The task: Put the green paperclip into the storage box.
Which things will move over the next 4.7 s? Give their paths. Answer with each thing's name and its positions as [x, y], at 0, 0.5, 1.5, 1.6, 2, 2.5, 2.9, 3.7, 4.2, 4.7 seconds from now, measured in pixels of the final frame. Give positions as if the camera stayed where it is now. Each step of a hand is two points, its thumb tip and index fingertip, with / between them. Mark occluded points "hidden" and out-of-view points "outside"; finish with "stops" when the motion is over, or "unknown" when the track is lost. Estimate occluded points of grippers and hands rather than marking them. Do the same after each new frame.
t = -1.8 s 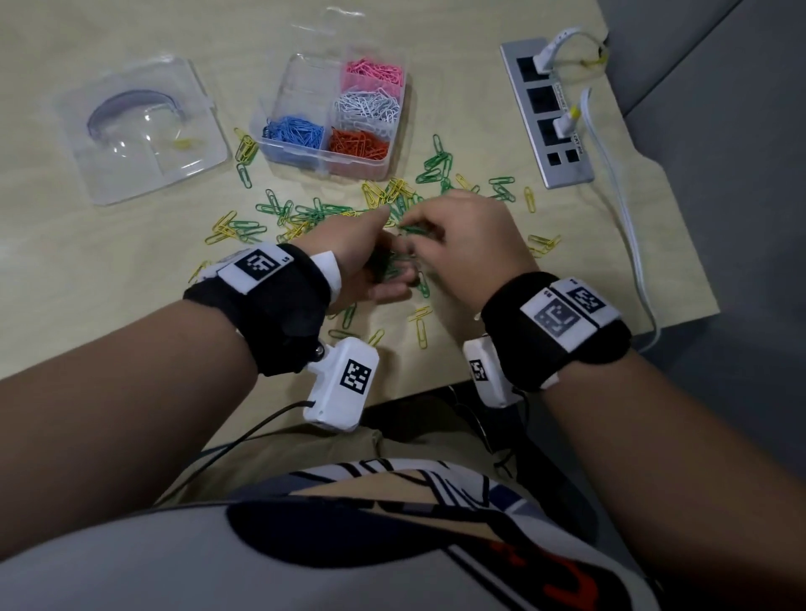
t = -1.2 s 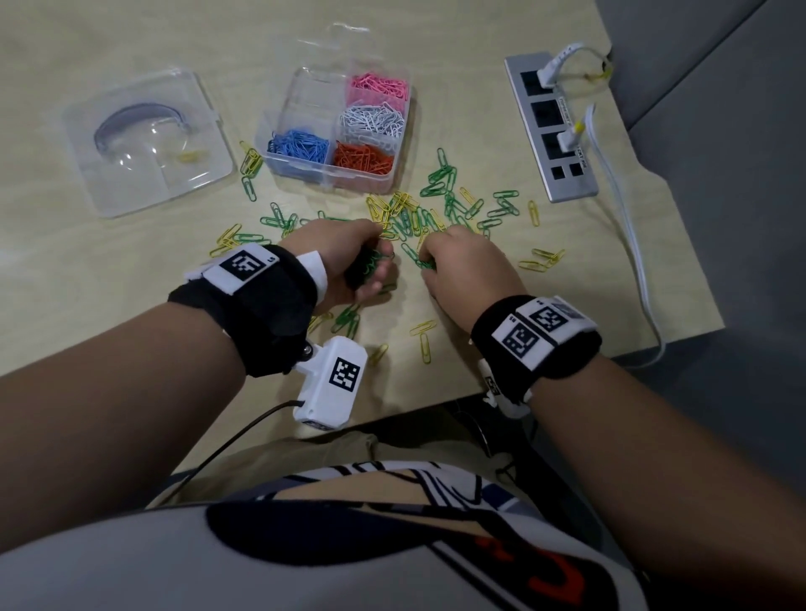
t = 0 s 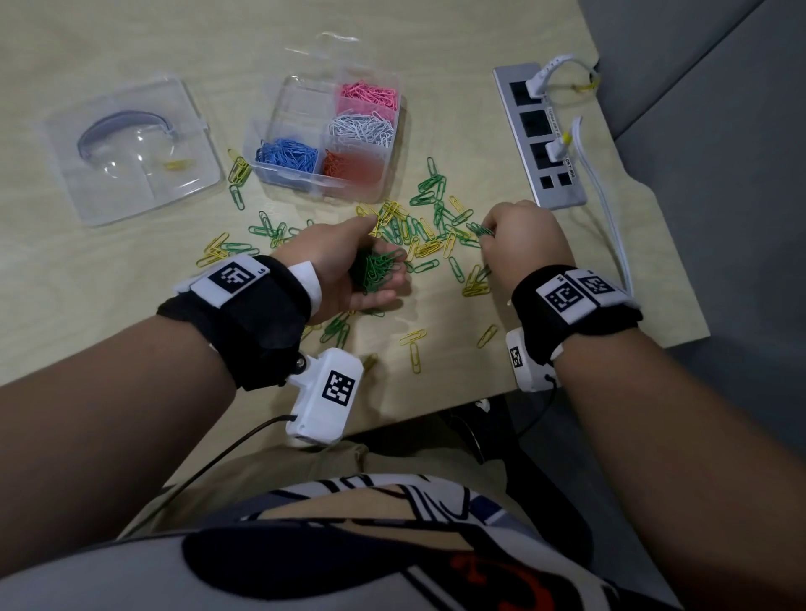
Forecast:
large bunch of green paperclips: [375, 270] [388, 272] [374, 268] [370, 270] [352, 264] [336, 265] [343, 268] [333, 270] [355, 272] [330, 266]
left hand: [378, 215]/[399, 251] [397, 224]/[415, 245] [370, 219]/[397, 251] [372, 224]/[392, 250] [359, 224]/[371, 242] [337, 224]/[356, 246] [348, 224]/[357, 242] [340, 225]/[351, 241] [358, 230]/[374, 249] [353, 218]/[341, 235]
right hand: [500, 229]/[491, 224] [392, 243]/[400, 244] [400, 266]/[403, 264] [384, 259]/[379, 258] [456, 234]/[466, 239] [426, 249]/[433, 253] [403, 213]/[399, 220] [430, 218]/[429, 233] [372, 218]/[382, 240] [412, 220]/[416, 223]

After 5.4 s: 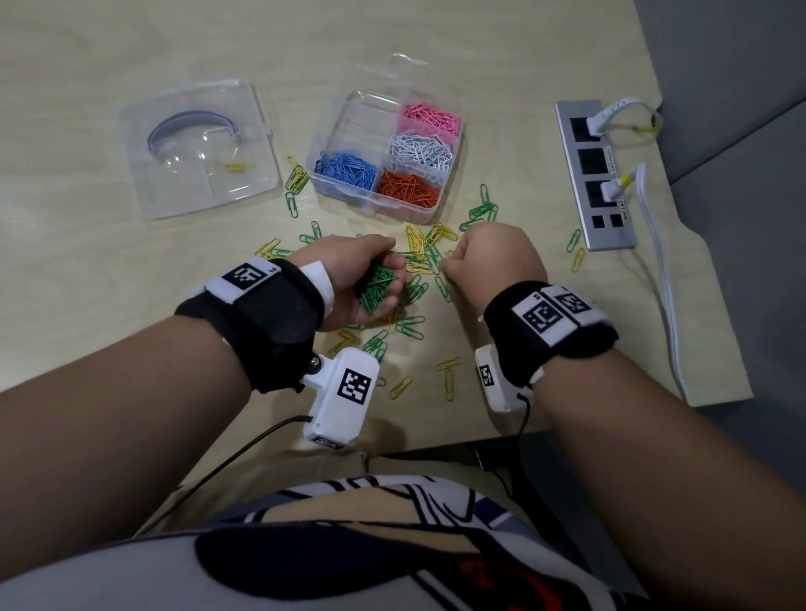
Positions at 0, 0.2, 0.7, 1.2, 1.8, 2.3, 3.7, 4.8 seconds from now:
clear compartment storage box: [387, 154] [387, 154] [387, 154] [387, 154] [387, 154] [387, 154] [398, 148] [417, 202]
large bunch of green paperclips: [375, 286] [368, 280] [360, 280] [372, 291] [353, 256] [344, 234] [312, 220] hidden
left hand: [393, 240]/[400, 261] [387, 235]/[393, 255] [380, 234]/[386, 256] [391, 248]/[405, 257] [369, 208]/[379, 231] [343, 184]/[363, 208] [314, 174]/[322, 191] [399, 129]/[414, 163]
right hand: [446, 255]/[459, 266] [455, 259]/[459, 271] [453, 262]/[446, 251] [371, 258]/[374, 254] [488, 208]/[477, 202] [458, 206]/[454, 199] [422, 187]/[423, 178] [431, 270]/[441, 271]

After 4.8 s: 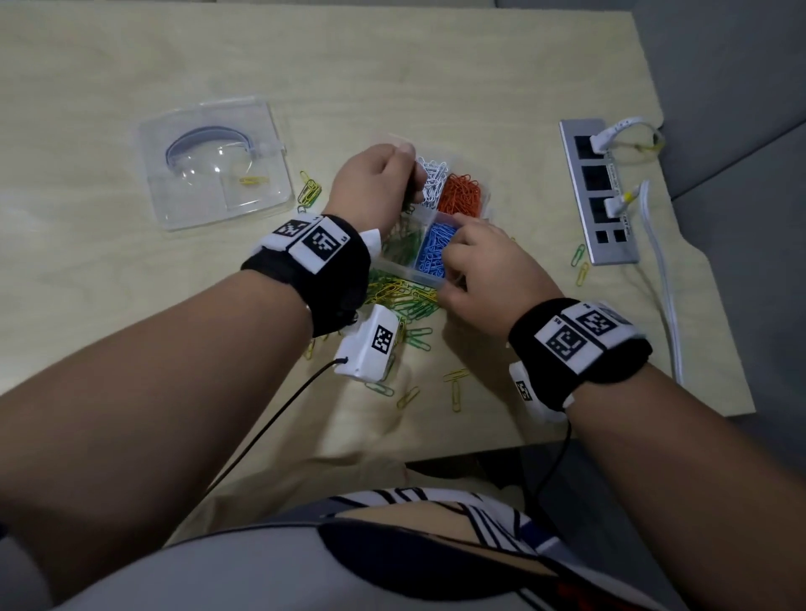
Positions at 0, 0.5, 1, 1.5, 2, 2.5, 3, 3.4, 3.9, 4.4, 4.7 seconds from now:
left hand: [412, 148]/[425, 180] [401, 182]/[416, 155] [383, 194]/[397, 179] [395, 253]/[390, 232] [400, 254]/[389, 246] [401, 255]/[390, 246] [401, 256]/[391, 247] [403, 257]/[393, 249] [404, 257]/[393, 248] [384, 257]/[388, 253] [384, 262]/[393, 259]
right hand: [439, 283]/[449, 284] [420, 252]/[427, 237] [405, 274]/[408, 252] [404, 271]/[405, 253] [414, 271]/[413, 258] [405, 279]/[405, 260] [414, 278]/[418, 261] [413, 288]/[406, 262] [410, 286]/[420, 270] [405, 273]/[410, 252] [413, 239]/[412, 243]

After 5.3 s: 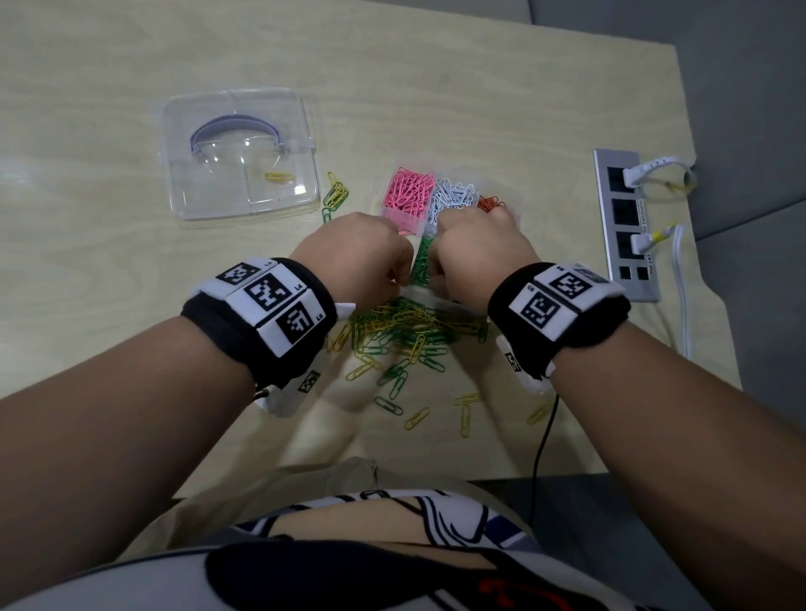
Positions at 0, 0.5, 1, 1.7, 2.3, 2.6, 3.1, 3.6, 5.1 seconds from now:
clear compartment storage box: [442, 237] [443, 236] [452, 231] [459, 226] [457, 228] [455, 229] [447, 225] [453, 195] [453, 195]
pile of green and yellow paperclips: [401, 329] [401, 329] [401, 329] [401, 329] [401, 329] [401, 329] [401, 329] [390, 321] [362, 317]
left hand: [402, 281]/[410, 277] [383, 229]/[363, 192] [373, 236]/[381, 172] [371, 238]/[385, 165] [372, 236]/[387, 163] [370, 235]/[383, 163] [385, 226]/[379, 164] [359, 285]/[365, 282] [330, 254]/[342, 291]
right hand: [434, 268]/[435, 262] [449, 243]/[453, 252] [494, 225]/[491, 233] [471, 242]/[448, 240] [475, 274]/[432, 266] [510, 246]/[470, 226] [523, 241]/[499, 229] [397, 340]/[405, 288] [369, 284]/[364, 286]

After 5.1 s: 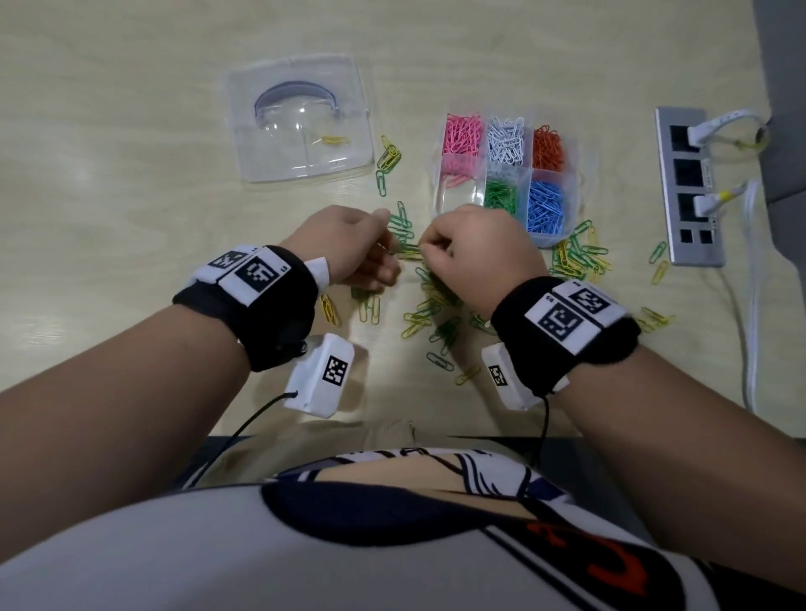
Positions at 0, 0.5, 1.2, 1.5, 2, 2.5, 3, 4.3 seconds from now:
clear lid with handle: [300, 117] [300, 117] [300, 117] [300, 117] [300, 117] [300, 117] [306, 123] [311, 138]
small bunch of green paperclips: hidden hidden [338, 239] [328, 252] [329, 250] hidden hidden hidden
left hand: [388, 211]/[398, 248] [344, 186]/[366, 226] [332, 164]/[370, 209] [350, 203]/[358, 224] [360, 224]/[360, 227] [336, 184]/[333, 173] [310, 159]/[313, 160] [319, 192]/[322, 192]
right hand: [425, 239]/[419, 244] [411, 199]/[390, 185] [371, 172]/[357, 174] [407, 185]/[388, 167] [434, 181]/[423, 174] [405, 169]/[384, 143] [408, 155]/[390, 133] [382, 182]/[352, 176]

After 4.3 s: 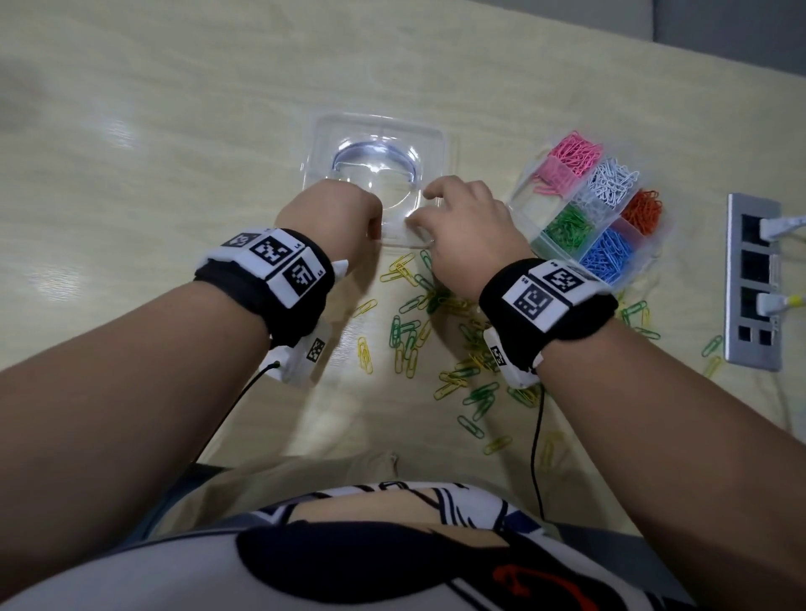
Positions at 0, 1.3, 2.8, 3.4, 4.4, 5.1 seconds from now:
clear lid with handle: [375, 176] [371, 160] stops
small bunch of green paperclips: hidden hidden [373, 310] [379, 319] [394, 309] [392, 307]
left hand: [373, 231]/[376, 230] [398, 231]/[396, 234] [398, 256]/[409, 287] [405, 269]/[417, 300] [417, 261]/[429, 287] [414, 262]/[427, 292]
right hand: [441, 233]/[410, 220] [460, 238]/[469, 234] [418, 259]/[421, 271] [458, 259]/[441, 259] [409, 303]/[409, 303] [416, 285]/[420, 294]

